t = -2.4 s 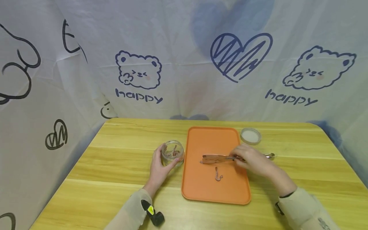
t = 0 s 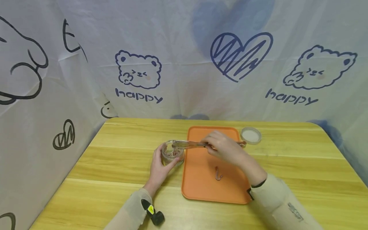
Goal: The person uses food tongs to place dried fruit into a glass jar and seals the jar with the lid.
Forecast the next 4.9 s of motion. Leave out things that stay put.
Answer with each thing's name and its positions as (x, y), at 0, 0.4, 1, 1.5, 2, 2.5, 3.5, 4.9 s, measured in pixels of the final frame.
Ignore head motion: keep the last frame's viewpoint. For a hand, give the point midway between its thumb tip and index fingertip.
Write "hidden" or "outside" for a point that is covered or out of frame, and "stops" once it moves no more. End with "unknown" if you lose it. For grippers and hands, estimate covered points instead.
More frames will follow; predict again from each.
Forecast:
metal food tongs: (207, 145) (209, 143) (231, 146) (258, 162) (258, 172) (259, 171) (238, 144) (207, 145)
curled dried fruit strip: (218, 174) (218, 174) (218, 174) (218, 174) (218, 174) (217, 172) (196, 143) (172, 147)
right hand: (201, 145) (202, 143) (223, 144) (245, 159) (247, 170) (248, 169) (226, 144) (200, 145)

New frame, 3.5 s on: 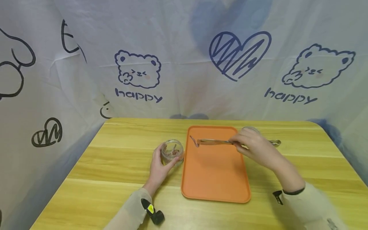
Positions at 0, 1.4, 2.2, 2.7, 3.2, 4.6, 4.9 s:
metal food tongs: (237, 142) (206, 144) (206, 148) (215, 152) (243, 150) (261, 175) (257, 176)
curled dried fruit strip: (195, 142) (171, 146) hidden hidden hidden hidden hidden
right hand: (226, 143) (200, 144) (201, 146) (208, 149) (239, 149) (254, 168) (250, 169)

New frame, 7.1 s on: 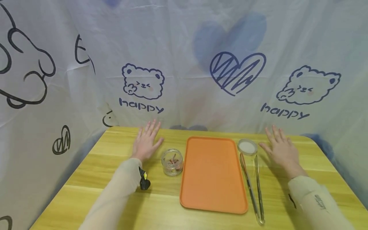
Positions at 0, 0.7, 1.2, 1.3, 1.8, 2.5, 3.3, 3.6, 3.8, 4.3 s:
round white jar lid: (247, 147) (246, 146) (245, 141) (240, 137) (188, 145) (170, 155) stops
left hand: (162, 129) (166, 152) (171, 157) stops
right hand: (258, 134) (243, 141) (240, 138) (235, 134) (186, 142) (163, 153) (162, 159) (169, 154) stops

